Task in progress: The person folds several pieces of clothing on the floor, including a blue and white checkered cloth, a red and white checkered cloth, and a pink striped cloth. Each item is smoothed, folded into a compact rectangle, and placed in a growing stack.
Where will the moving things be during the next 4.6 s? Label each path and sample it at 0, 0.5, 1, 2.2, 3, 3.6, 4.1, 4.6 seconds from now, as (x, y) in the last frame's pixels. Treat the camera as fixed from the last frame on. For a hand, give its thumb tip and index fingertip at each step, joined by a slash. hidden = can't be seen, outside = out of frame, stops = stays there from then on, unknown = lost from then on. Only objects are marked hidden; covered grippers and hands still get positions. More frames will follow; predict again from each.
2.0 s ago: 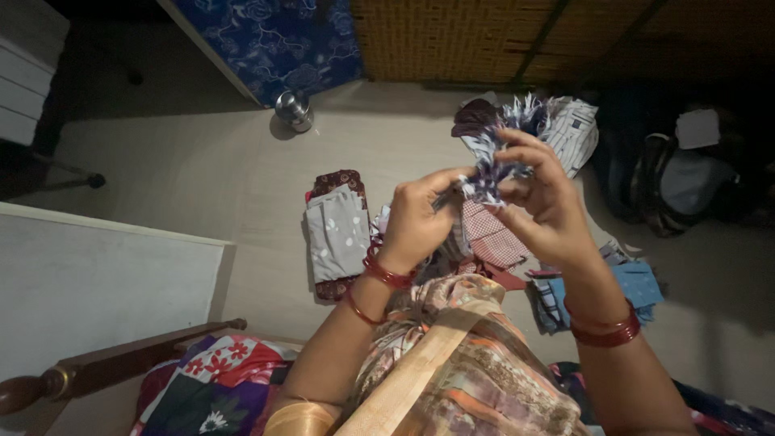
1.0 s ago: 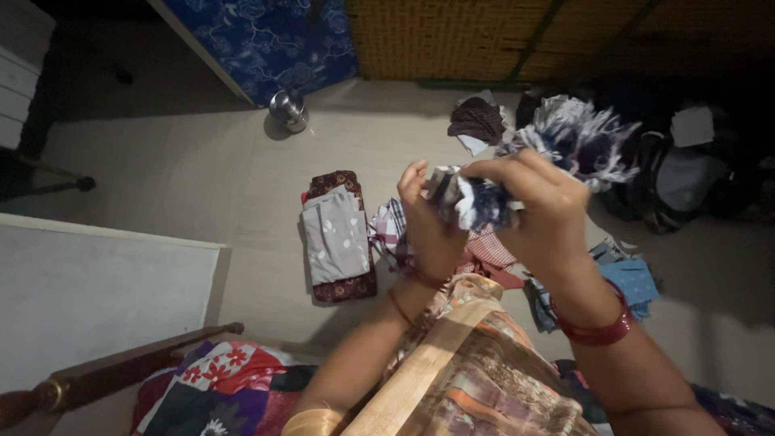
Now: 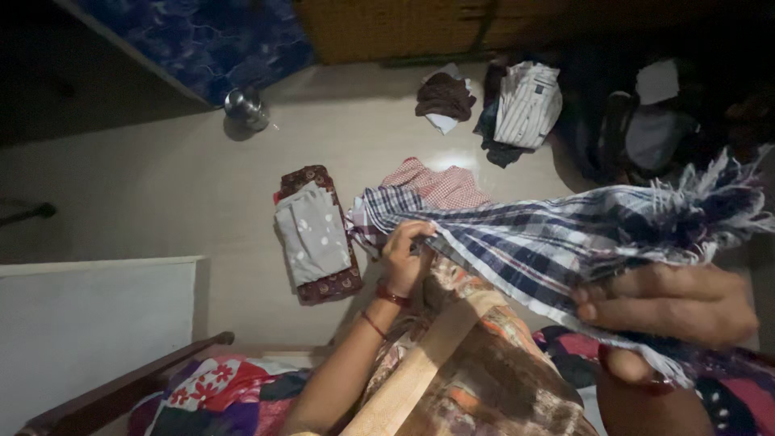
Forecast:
blue and white plaid fringed cloth: (533, 242) (518, 267) (522, 258) (522, 254) (504, 254) (457, 246) (475, 214) (495, 195)
left hand: (434, 237)/(426, 229) (425, 267)/(438, 260) (444, 269)/(453, 264) (417, 261)/(412, 253) (451, 289)/(452, 292) (416, 241)/(445, 232) (416, 200)/(446, 195) (449, 186)/(458, 181)
right hand: (621, 358)/(589, 314) (607, 378)/(594, 360) (615, 373)/(594, 332) (628, 352)/(599, 323) (560, 317)/(549, 287) (502, 226)/(493, 195) (514, 216)/(511, 195) (534, 221)/(524, 182)

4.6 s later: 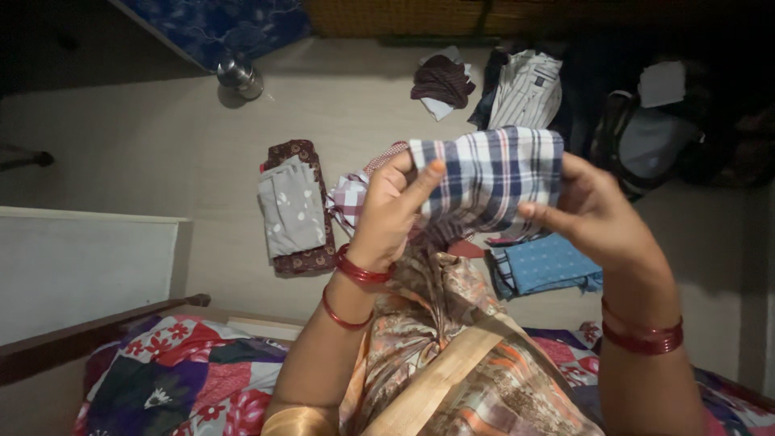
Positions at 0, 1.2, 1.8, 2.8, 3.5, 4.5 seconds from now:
blue and white plaid fringed cloth: (487, 176) (493, 187) (469, 206) (554, 208) (465, 266) (448, 252)
left hand: (438, 163)/(449, 159) (463, 204)/(465, 189) (463, 228)/(462, 208) (449, 255)/(454, 238) (445, 242)/(467, 249) (401, 220)/(439, 229)
right hand: (525, 206)/(518, 165) (545, 196)/(558, 158) (492, 214)/(483, 188) (644, 174)/(649, 156) (545, 186)/(550, 164) (493, 221)/(476, 232)

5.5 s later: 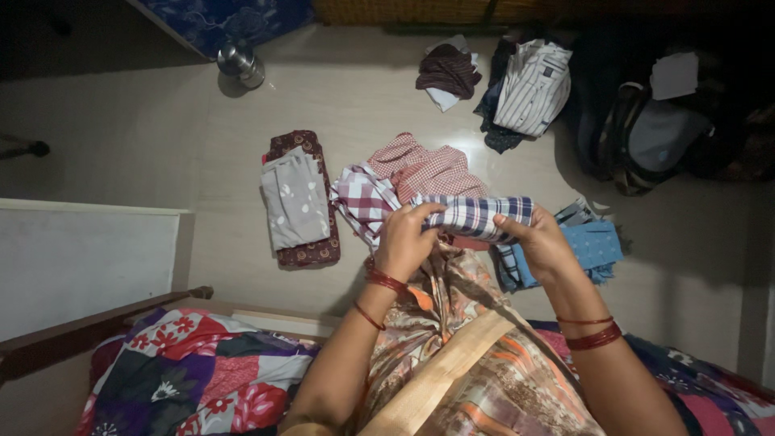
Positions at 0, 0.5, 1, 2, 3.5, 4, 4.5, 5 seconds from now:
blue and white plaid fringed cloth: (472, 217) (468, 218) (453, 220) (469, 228) (461, 239) (478, 271) (521, 275) (559, 283)
left hand: (436, 231)/(442, 206) (431, 232)/(439, 215) (437, 234)/(448, 222) (430, 233)/(450, 222) (427, 235)/(451, 230) (456, 263)/(475, 262) (498, 261)/(525, 260) (547, 267)/(578, 258)
right hand: (498, 217)/(498, 209) (494, 226)/(508, 199) (475, 241)/(464, 211) (502, 242)/(491, 225) (469, 264)/(476, 230) (488, 290)/(493, 263) (529, 298)/(530, 275) (574, 311)/(581, 281)

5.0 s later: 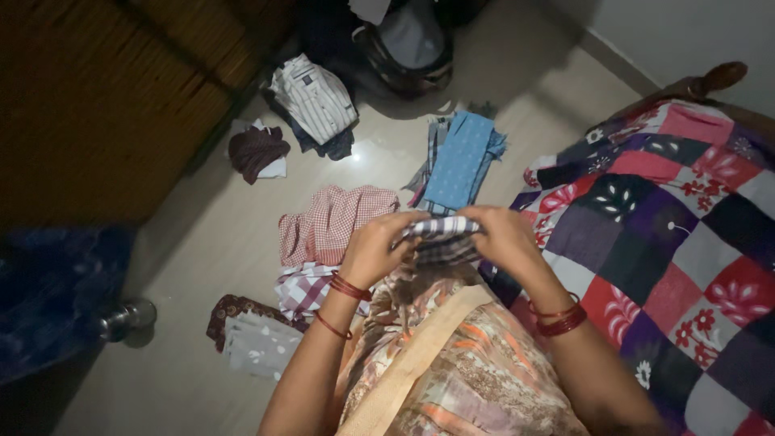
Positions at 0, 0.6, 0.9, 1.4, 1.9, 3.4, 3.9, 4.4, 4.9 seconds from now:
blue and white plaid fringed cloth: (442, 236) (517, 116) (500, 132) (483, 183) stops
maroon and white checkered cloth: (308, 289) (308, 289) (308, 289) (308, 289) (308, 289) (308, 289) (308, 289) (321, 309) (297, 306)
left hand: (418, 242)/(427, 215) (491, 162)/(489, 110) (465, 214)/(468, 186) (461, 233)/(463, 195) (453, 259)/(444, 229) (357, 362)/(337, 349) (356, 333)/(337, 326) (355, 324)/(339, 315) (358, 326)/(345, 316)
right hand: (476, 237)/(457, 214) (548, 138)/(538, 116) (492, 196)/(486, 187) (476, 214)/(472, 198) (464, 236)/(457, 217) (378, 322)/(375, 322) (376, 315)/(366, 308) (374, 310)/(377, 304) (368, 309)/(364, 307)

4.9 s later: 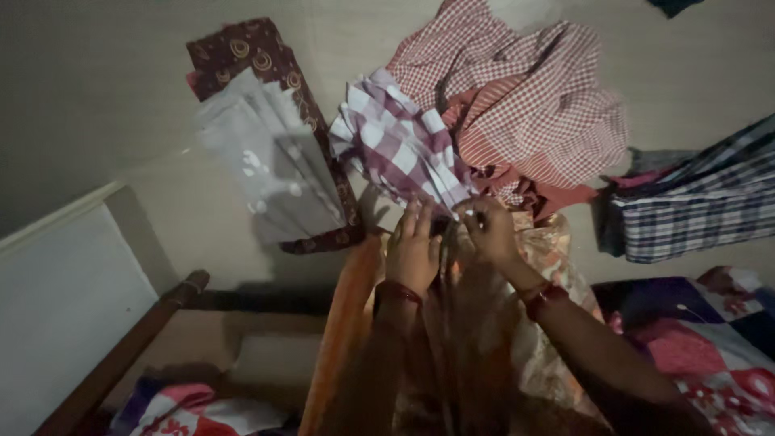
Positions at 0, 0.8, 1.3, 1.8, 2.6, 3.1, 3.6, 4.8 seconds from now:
maroon and white checkered cloth: (400, 145) (490, 234) (579, 414) outside outside outside hidden hidden
left hand: (436, 236)/(428, 200) (565, 341)/(560, 318) outside outside unknown
right hand: (465, 214)/(461, 206) (585, 351)/(590, 340) outside outside unknown

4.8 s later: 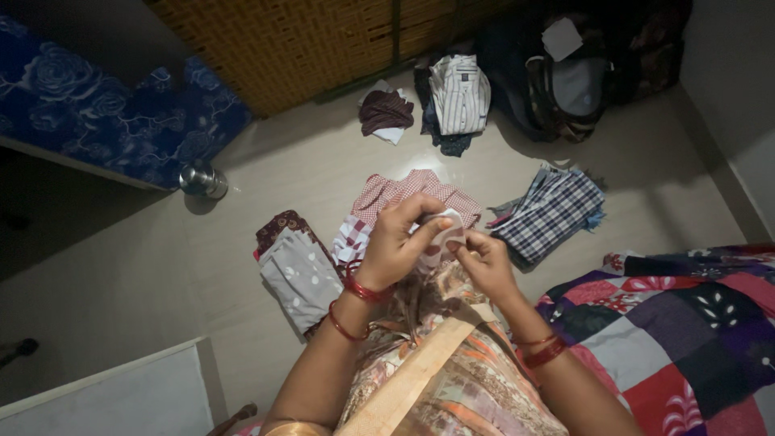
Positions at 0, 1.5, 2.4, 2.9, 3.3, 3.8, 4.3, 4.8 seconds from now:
maroon and white checkered cloth: (434, 242) (435, 255) (412, 236) (421, 248) (397, 228) (371, 225) (388, 216) (423, 225)
left hand: (448, 222)/(442, 218) (432, 243)/(435, 222) (389, 215)/(385, 185) (425, 242)/(429, 229) (377, 196)/(372, 190) (307, 175)/(307, 181) (354, 198)/(322, 181) (415, 227)/(406, 201)
right hand: (454, 247)/(449, 243) (450, 243)/(449, 233) (468, 230)/(463, 226) (435, 245)/(443, 233) (450, 224)/(447, 215) (444, 223)/(447, 214) (450, 212)/(449, 201) (430, 236)/(425, 227)

